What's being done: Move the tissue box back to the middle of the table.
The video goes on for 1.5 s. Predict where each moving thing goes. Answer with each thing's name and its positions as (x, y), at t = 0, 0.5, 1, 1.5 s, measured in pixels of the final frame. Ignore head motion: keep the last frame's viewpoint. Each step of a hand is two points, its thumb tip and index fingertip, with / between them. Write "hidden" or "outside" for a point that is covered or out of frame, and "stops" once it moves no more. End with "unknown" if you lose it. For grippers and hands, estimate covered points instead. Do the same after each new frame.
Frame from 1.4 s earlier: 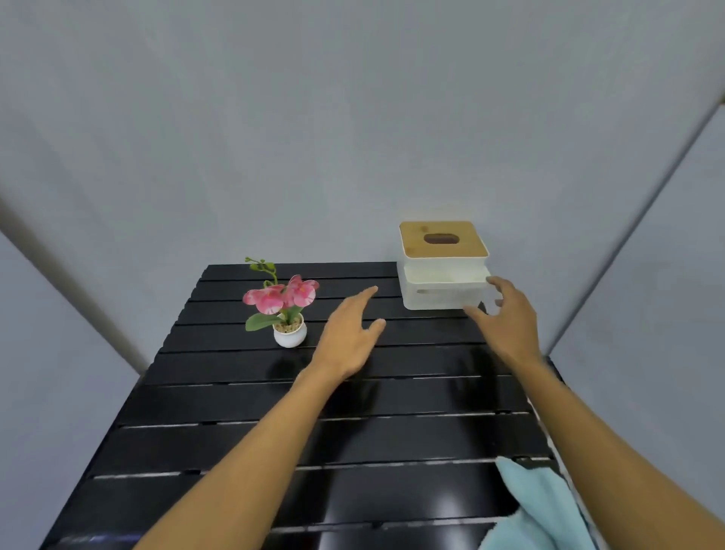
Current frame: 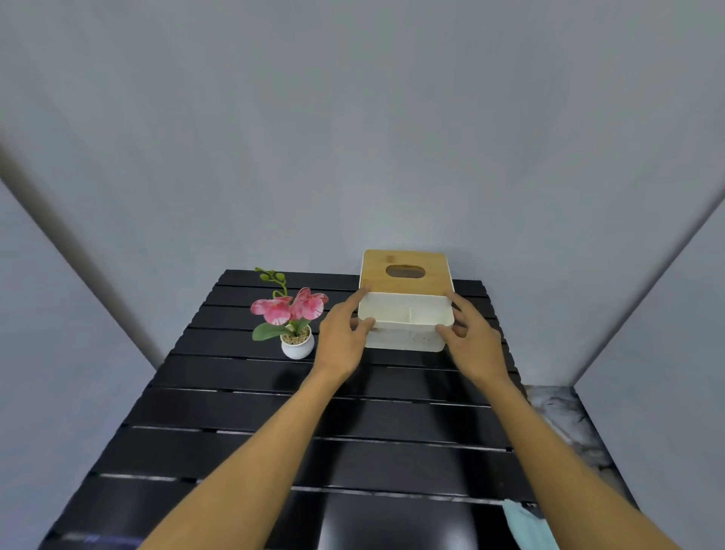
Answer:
white tissue box with wooden lid: (406, 299) (382, 311) (375, 309) (375, 309)
left hand: (372, 320)/(370, 285) (346, 333)/(346, 299) (339, 330)/(337, 295) (339, 331)/(338, 296)
right hand: (441, 326)/(448, 291) (418, 339)/(426, 302) (411, 337)/(420, 301) (410, 338)/(419, 301)

